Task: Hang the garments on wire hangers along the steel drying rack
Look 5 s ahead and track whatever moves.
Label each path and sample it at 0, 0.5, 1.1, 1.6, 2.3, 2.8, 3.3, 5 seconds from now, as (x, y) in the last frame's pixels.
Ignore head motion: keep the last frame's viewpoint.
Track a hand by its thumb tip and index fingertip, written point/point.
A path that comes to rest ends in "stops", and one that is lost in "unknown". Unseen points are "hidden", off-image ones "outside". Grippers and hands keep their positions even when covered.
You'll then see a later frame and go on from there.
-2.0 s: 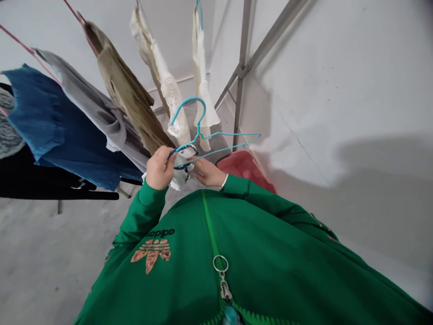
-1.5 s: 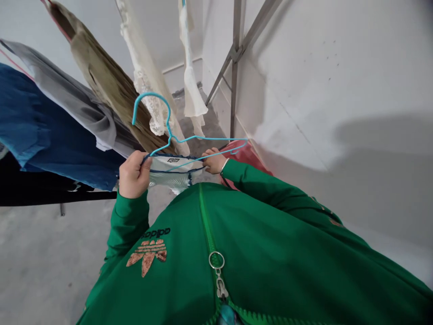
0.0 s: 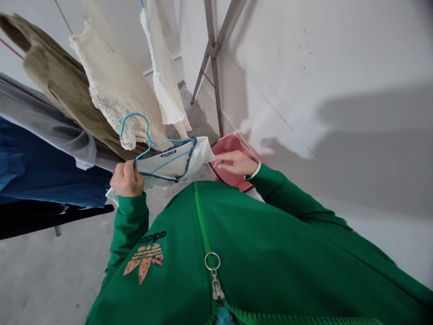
white top with navy trim: (169, 164) (172, 165) (190, 165) (190, 155) (209, 167) (241, 84) (200, 45) (211, 40)
blue wire hanger: (152, 148) (163, 148) (190, 139) (187, 136) (213, 135) (256, 3) outside outside
left hand: (135, 165)/(133, 163) (141, 163)/(141, 161) (139, 166)/(137, 167) (152, 156)/(152, 157) (166, 161)/(163, 153) (176, 168)/(179, 164) (172, 180)/(174, 177) (155, 190)/(160, 188)
right hand: (219, 164)/(212, 161) (206, 143)/(203, 143) (225, 138)/(220, 137) (228, 138)/(225, 137) (247, 151)/(239, 155) (290, 53)/(280, 71) outside unknown

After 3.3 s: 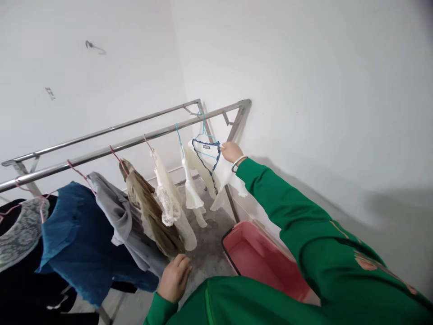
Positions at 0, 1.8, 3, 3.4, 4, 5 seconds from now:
white top with navy trim: (213, 167) (219, 165) (219, 165) (219, 165) (219, 165) (221, 216)
grey garment: (122, 221) (122, 221) (122, 221) (142, 218) (131, 211) (131, 211)
light pink wire hanger: (87, 179) (87, 179) (87, 179) (126, 174) (115, 170) (115, 170)
bunch of blue and black clothes on hangers: (61, 253) (61, 253) (87, 241) (131, 226) (120, 215) (120, 215)
left hand: (189, 265)/(192, 262) (173, 274)/(177, 275) (64, 195)/(61, 184) (127, 174)/(115, 160) unknown

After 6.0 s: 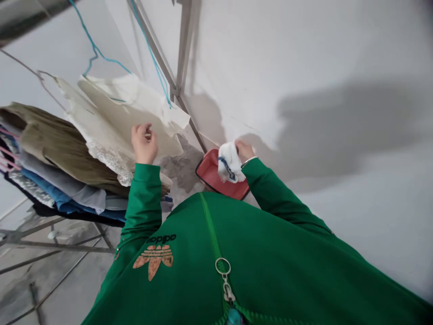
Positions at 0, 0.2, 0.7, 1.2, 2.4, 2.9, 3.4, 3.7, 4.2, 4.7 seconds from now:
white top with navy trim: (229, 163) (215, 179) (215, 179) (215, 179) hidden hidden hidden hidden hidden hidden
blue wire hanger: (100, 59) (100, 59) (110, 68) (119, 88) (112, 72) (119, 72) (126, 71) (131, 71) (133, 78) (137, 83)
plain cream top: (139, 108) (139, 108) (134, 109) (128, 116) (133, 101) (157, 114) (152, 122) (156, 118) (147, 109) (143, 111)
left hand: (154, 132)/(152, 125) (155, 123)/(143, 110) (172, 97)/(161, 104) (175, 139)/(176, 140) (157, 121)/(149, 101) (152, 122)/(138, 105) (165, 122)/(157, 113) (169, 116)/(156, 103) (184, 134)/(171, 126) (184, 141)/(180, 145)
right hand: (233, 140)/(235, 147) (216, 160)/(219, 162) (204, 158)/(206, 159) (176, 140)/(168, 116) (183, 140)/(178, 145) (183, 145)/(181, 137) (168, 136)/(176, 141) (178, 128)/(178, 133) (185, 134)/(187, 136) (181, 135)/(184, 138)

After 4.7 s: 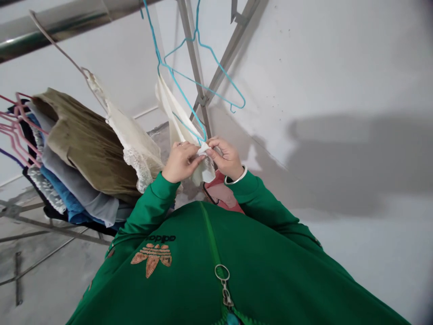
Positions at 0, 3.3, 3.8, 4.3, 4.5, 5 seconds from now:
blue wire hanger: (175, 90) (163, 91) stops
plain cream top: (181, 126) (224, 197) (220, 205) (220, 205) (220, 205) hidden
cream lace top: (132, 144) (132, 144) (137, 152) (135, 163) (141, 158) (120, 131)
pale pink wire hanger: (87, 77) (87, 77) (89, 93) (88, 105) (99, 113) (93, 120)
left hand: (207, 156)/(200, 158) (124, 165)/(111, 147) (137, 146)/(123, 149) (131, 176)/(134, 181) (144, 171)/(142, 172) (150, 187)/(152, 181)
right hand: (207, 151)/(207, 153) (225, 187)/(222, 182) (201, 188)/(196, 184) (192, 185)/(187, 183) (147, 153)/(141, 144) (102, 155)/(116, 164)

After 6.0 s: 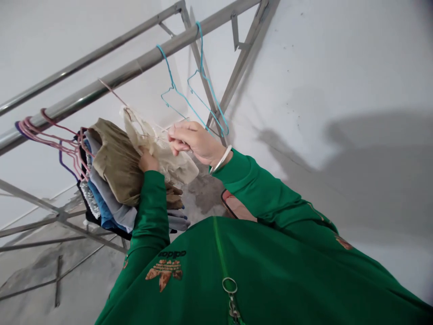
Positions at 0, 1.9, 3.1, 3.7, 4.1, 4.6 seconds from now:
cream lace top: (166, 153) (229, 173) (233, 206) stops
pale pink wire hanger: (152, 126) (208, 85) stops
khaki garment: (118, 162) (118, 162) hidden (116, 167) (114, 171) (128, 190)
dark pink wire hanger: (78, 135) hidden hidden (105, 155) (105, 159) (108, 157)
left hand: (157, 153)/(146, 148) (210, 160)/(206, 151) unknown
right hand: (163, 129)/(171, 142) (259, 174)/(260, 184) (188, 195)/(182, 191) (144, 207)/(143, 171) (133, 187)/(123, 170) (111, 168)/(120, 175)

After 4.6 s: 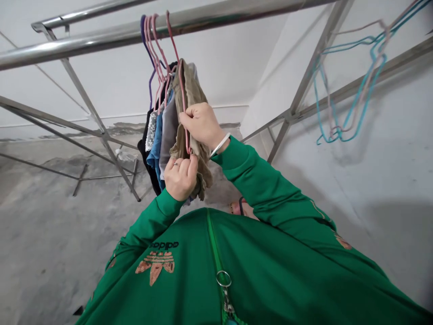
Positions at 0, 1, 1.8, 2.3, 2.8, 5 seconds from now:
khaki garment: (193, 144) hidden (252, 198) (271, 196) hidden (308, 236)
dark pink wire hanger: (183, 99) (232, 74) (335, 72) (321, 110) stops
right hand: (180, 113)/(185, 124) (231, 46)/(243, 60) (334, 92)/(333, 88) (285, 202)/(279, 195) unknown

